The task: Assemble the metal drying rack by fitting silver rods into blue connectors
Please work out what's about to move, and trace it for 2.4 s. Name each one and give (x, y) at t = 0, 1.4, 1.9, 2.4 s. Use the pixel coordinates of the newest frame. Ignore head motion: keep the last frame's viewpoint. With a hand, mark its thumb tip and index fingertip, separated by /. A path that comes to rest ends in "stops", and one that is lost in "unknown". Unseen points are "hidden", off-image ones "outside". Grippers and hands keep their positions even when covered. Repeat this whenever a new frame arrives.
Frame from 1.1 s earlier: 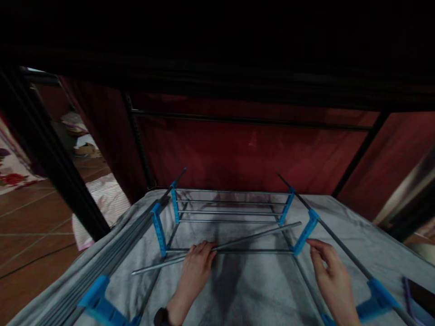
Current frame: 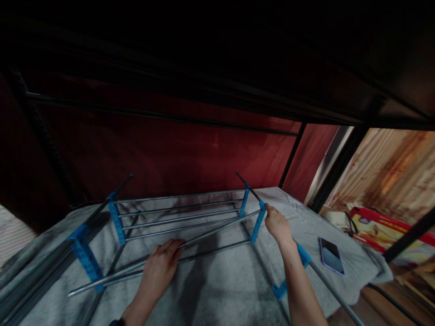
silver metal rod: (184, 244) (182, 238) (180, 231) (182, 229)
left hand: (180, 248)/(185, 244) (180, 241)/(185, 235) (180, 235)/(184, 230) (180, 231)/(185, 228)

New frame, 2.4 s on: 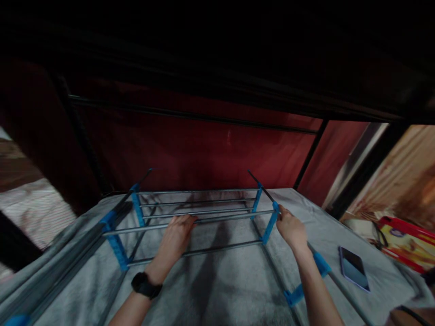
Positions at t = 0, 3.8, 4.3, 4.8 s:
silver metal rod: (196, 222) (206, 220) stops
right hand: (283, 216)/(279, 207) (149, 231)/(132, 225) stops

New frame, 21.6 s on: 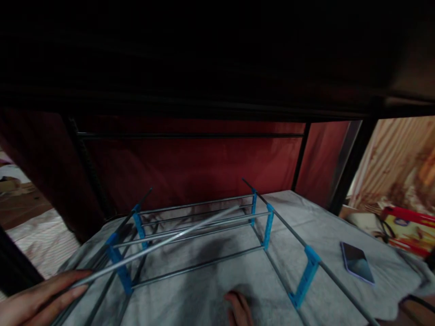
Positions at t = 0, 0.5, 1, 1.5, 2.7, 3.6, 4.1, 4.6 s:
silver metal rod: hidden (181, 272) (220, 263) (216, 267) (212, 252) (204, 271) (206, 265) (205, 261)

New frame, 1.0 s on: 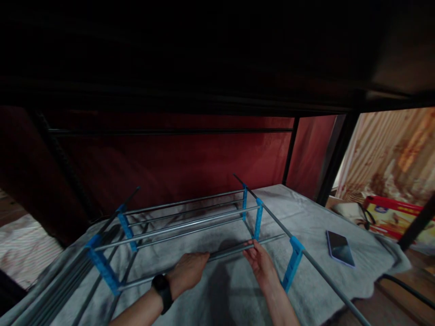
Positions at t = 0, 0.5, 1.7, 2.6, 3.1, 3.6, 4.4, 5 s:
silver metal rod: (209, 259) (206, 263) (202, 249) (194, 268) (196, 261) (196, 258) (196, 256) (191, 254)
right hand: (252, 239)/(251, 243) (251, 248)/(251, 247) (245, 241)/(245, 239) (246, 242)/(248, 242) (257, 235)/(259, 227) stops

